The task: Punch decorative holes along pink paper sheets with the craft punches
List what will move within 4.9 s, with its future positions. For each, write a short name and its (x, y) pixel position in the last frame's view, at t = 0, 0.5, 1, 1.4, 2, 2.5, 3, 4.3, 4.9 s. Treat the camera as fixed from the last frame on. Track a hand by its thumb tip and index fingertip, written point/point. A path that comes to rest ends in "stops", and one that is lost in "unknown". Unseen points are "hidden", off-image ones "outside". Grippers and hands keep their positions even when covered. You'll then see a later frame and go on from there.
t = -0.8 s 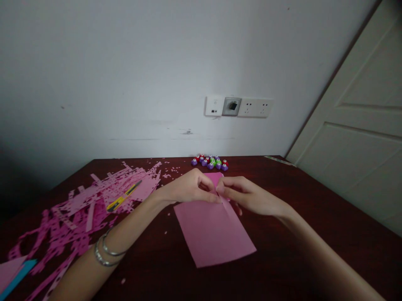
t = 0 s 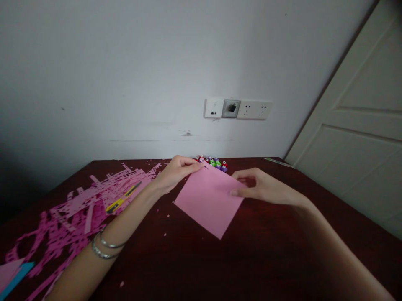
light pink paper sheet: (210, 199) (234, 203) (234, 230) (236, 246) (233, 236) (242, 241) (219, 236) (223, 210) (228, 229)
narrow pink punched paper strip: hidden hidden (201, 221) (200, 232) (201, 229) (206, 229) (201, 241) (208, 197) (206, 206)
left hand: (205, 167)/(206, 173) (205, 178)/(207, 178) (221, 191)/(216, 197) (223, 194)/(218, 201) (223, 194)/(217, 201) (220, 197)/(214, 203) (219, 200)/(212, 206) (215, 198)/(210, 199) (224, 202)/(210, 203)
right hand: (232, 189)/(227, 190) (228, 187)/(228, 195) (221, 196)/(220, 207) (221, 201)/(219, 210) (223, 202)/(221, 210) (223, 200)/(220, 211) (220, 204)/(226, 216) (223, 196)/(218, 196) (222, 207)/(224, 214)

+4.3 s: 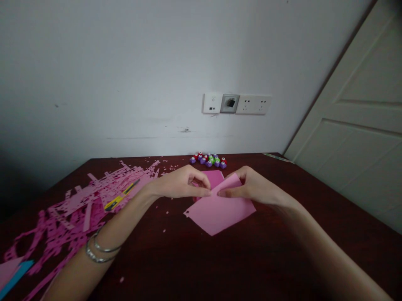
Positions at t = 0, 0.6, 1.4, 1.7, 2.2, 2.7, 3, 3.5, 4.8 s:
light pink paper sheet: (221, 209) (226, 229) (228, 224) (221, 215) (223, 221) (223, 226) (224, 225) (230, 237) (224, 201)
narrow pink punched paper strip: (206, 196) (204, 206) (206, 203) (201, 196) (203, 210) (200, 210) (200, 216) (201, 217) (210, 186)
left hand: (213, 197)/(208, 198) (222, 201)/(208, 203) (223, 198)/(210, 204) (215, 193)/(205, 196) (223, 193)/(208, 198) (222, 194)/(206, 198) (223, 195)/(214, 201) (223, 195)/(213, 203) (211, 186)/(207, 190)
right hand: (221, 195)/(216, 195) (220, 207)/(222, 213) (220, 213)/(219, 213) (222, 202)/(219, 204) (222, 202)/(219, 207) (223, 201)/(221, 209) (223, 199)/(225, 211) (223, 206)/(220, 214) (233, 188)/(226, 183)

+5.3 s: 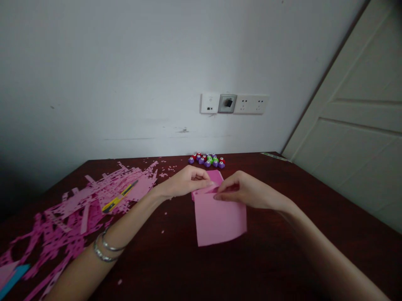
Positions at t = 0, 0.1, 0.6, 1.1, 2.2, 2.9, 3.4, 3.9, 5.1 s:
light pink paper sheet: (220, 218) (226, 226) (223, 193) (210, 183) (209, 182) (212, 176) (213, 172) (210, 176) (209, 172)
narrow pink punched paper strip: (206, 189) (207, 185) (142, 164) hidden hidden hidden hidden hidden hidden
stack of dark pink paper sheets: (210, 180) (210, 180) (210, 180) (210, 180) (213, 188) (218, 186) (220, 181) (223, 183) (219, 176)
left hand: (214, 185)/(209, 190) (213, 182)/(208, 188) (137, 169)/(132, 172) (156, 173)/(153, 171) (201, 179)/(197, 172) (202, 170)/(200, 169) (202, 173)/(201, 164) (204, 173)/(203, 170) (198, 177)/(199, 175)
right hand: (217, 197)/(218, 204) (218, 200)/(220, 208) (216, 177)/(218, 181) (208, 173)/(211, 173) (216, 192)/(218, 183) (221, 180)/(226, 168) (220, 175)/(220, 174) unknown

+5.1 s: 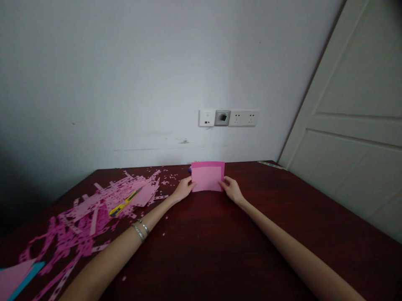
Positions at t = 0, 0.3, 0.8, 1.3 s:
light pink paper sheet: (207, 179) (207, 179) (206, 180) (205, 200)
stack of dark pink paper sheets: (208, 176) (208, 176) (207, 176) (205, 197)
left hand: (197, 183)/(198, 181) (197, 183)/(198, 181) (195, 183)/(194, 185) (192, 202)/(189, 205)
right hand: (219, 181)/(219, 182) (220, 181)/(219, 183) (219, 183)/(219, 185) (220, 200)/(217, 191)

